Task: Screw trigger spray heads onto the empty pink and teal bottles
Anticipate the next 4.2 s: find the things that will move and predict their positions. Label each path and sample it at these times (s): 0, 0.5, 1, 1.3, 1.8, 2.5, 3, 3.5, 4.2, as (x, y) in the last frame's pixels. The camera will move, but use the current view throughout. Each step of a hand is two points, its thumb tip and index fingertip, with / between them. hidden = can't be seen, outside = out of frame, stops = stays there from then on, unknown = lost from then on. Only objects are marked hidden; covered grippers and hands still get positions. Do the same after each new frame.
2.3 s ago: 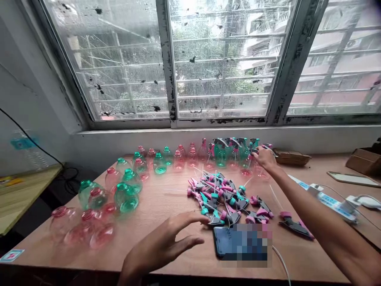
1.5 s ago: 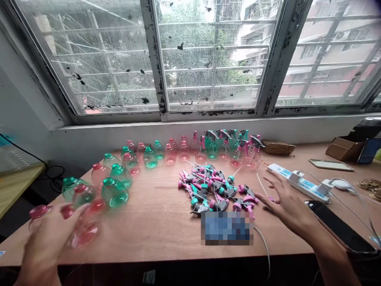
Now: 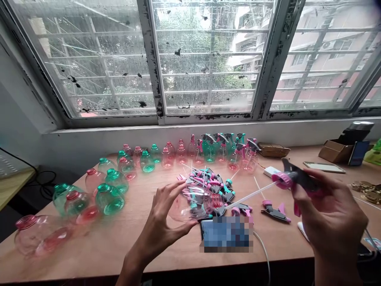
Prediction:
translucent pink bottle: (192, 204) (188, 213) (185, 207) (190, 204) (190, 205) (195, 209) (191, 205) (188, 205) (185, 205)
pink and grey trigger spray head: (299, 180) (326, 191) (334, 194) hidden hidden hidden (255, 240) stops
left hand: (193, 216)/(189, 185) (189, 227)/(185, 190) (191, 222)/(177, 182) (193, 221)/(161, 176) (188, 220)/(160, 192) (178, 221)/(175, 182) (189, 231)/(169, 182) (189, 227)/(166, 184) (176, 227)/(162, 203)
right hand: (293, 184)/(307, 165) (302, 184)/(329, 169) (312, 189)/(344, 175) (274, 193)/(294, 181) (237, 216)/(228, 199) (230, 223)/(233, 212) (221, 223)/(224, 210) (220, 227)/(224, 213) (213, 229)/(220, 213)

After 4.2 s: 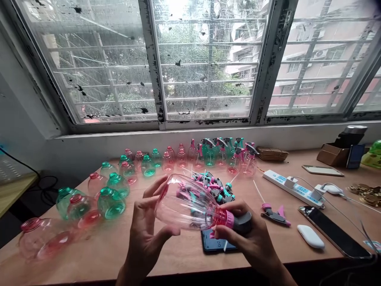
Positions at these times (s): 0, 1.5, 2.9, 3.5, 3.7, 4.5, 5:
translucent pink bottle: (186, 204) (186, 209) (176, 220) (185, 216) (189, 213) (189, 209) (191, 207)
pink and grey trigger spray head: (238, 222) (239, 224) (228, 242) (237, 228) (241, 220) stops
left hand: (177, 226)/(164, 203) (170, 235)/(166, 187) (151, 241)/(167, 182) (181, 249)/(165, 181) (186, 238)/(169, 183) (190, 234)/(160, 180) (194, 236)/(164, 179)
right hand: (212, 228)/(219, 214) (215, 234)/(218, 218) (210, 241)/(207, 230) (217, 234)/(217, 218) (219, 226)/(221, 215) (217, 227)/(220, 216) (217, 224)/(221, 213)

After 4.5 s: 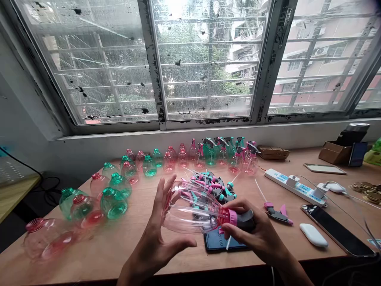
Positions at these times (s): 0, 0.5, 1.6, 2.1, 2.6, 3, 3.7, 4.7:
translucent pink bottle: (192, 208) (193, 206) (199, 201) (198, 203) (197, 206) (196, 203) (197, 200) (217, 192)
pink and grey trigger spray head: (241, 219) (242, 216) (249, 212) (250, 213) (250, 214) (249, 213) (248, 216) (271, 209)
left hand: (192, 233)/(162, 179) (197, 235)/(166, 178) (197, 221)/(181, 183) (193, 224)/(178, 186) (193, 220)/(176, 191) (191, 218)/(177, 188) (189, 214)/(176, 195) unknown
right hand: (220, 226)/(222, 214) (219, 222)/(223, 211) (227, 218)/(230, 206) (228, 219)/(230, 208) (229, 218)/(229, 210) (227, 218)/(228, 209) (228, 217)/(229, 209) (253, 207)/(250, 201)

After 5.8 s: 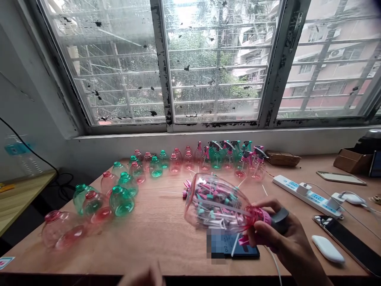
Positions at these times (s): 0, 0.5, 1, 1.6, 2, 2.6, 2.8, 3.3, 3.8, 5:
translucent pink bottle: (217, 204) (198, 223) (197, 219) (200, 219) (202, 217) (202, 217) (201, 217) (203, 207) (202, 211) (205, 209)
pink and grey trigger spray head: (274, 219) (259, 230) (262, 232) (266, 231) (266, 228) (267, 233) (264, 229) (261, 223) (256, 220) (261, 218)
right hand: (255, 220)/(252, 213) (235, 233)/(235, 222) (236, 239)/(234, 226) (241, 238)/(239, 224) (240, 231)/(240, 221) (239, 237)/(240, 223) (237, 235)/(239, 222) (237, 228)/(237, 216) (236, 222)/(236, 212) (237, 222)/(237, 211)

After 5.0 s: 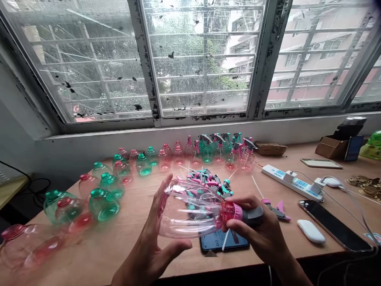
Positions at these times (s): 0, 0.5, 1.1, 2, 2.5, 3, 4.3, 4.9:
pink and grey trigger spray head: (248, 214) (247, 211) (241, 213) (241, 212) (244, 212) (246, 211) (241, 215) (244, 213)
left hand: (185, 237)/(166, 185) (187, 236)/(162, 184) (176, 229)/(161, 186) (178, 231)/(158, 188) (176, 226)/(156, 189) (185, 237)/(157, 187) (191, 247)/(161, 183) (183, 232)/(158, 187)

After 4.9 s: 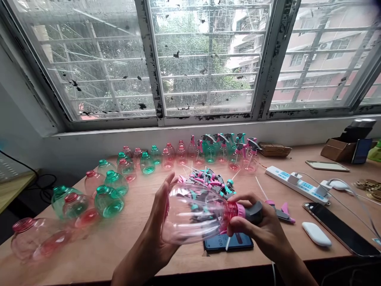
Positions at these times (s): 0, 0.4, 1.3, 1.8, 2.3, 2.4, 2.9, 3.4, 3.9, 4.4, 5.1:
translucent pink bottle: (194, 213) (198, 214) (196, 216) (195, 208) (192, 205) (193, 205) (192, 199) (190, 200) (195, 197) (194, 197) (188, 218)
pink and grey trigger spray head: (251, 213) (251, 210) (251, 211) (250, 211) (244, 211) (243, 211) (234, 215) (237, 212) (242, 211) (243, 216) (237, 225)
left hand: (188, 230)/(165, 184) (186, 231)/(166, 186) (187, 229)/(166, 187) (183, 222)/(163, 188) (192, 237)/(170, 190) (191, 236)/(170, 195) (184, 225)/(170, 208) (181, 221)/(172, 202) (187, 212)/(180, 193) (185, 218)/(178, 185) (177, 236)/(175, 192)
right hand: (227, 219)/(228, 208) (228, 214)/(228, 205) (232, 215)/(230, 205) (227, 215)/(230, 204) (227, 215)/(224, 207) (227, 212)/(223, 209) (222, 200)/(221, 215) (217, 212)/(220, 205) (221, 215)/(224, 204) (220, 219)/(223, 208) (214, 235)/(219, 219)

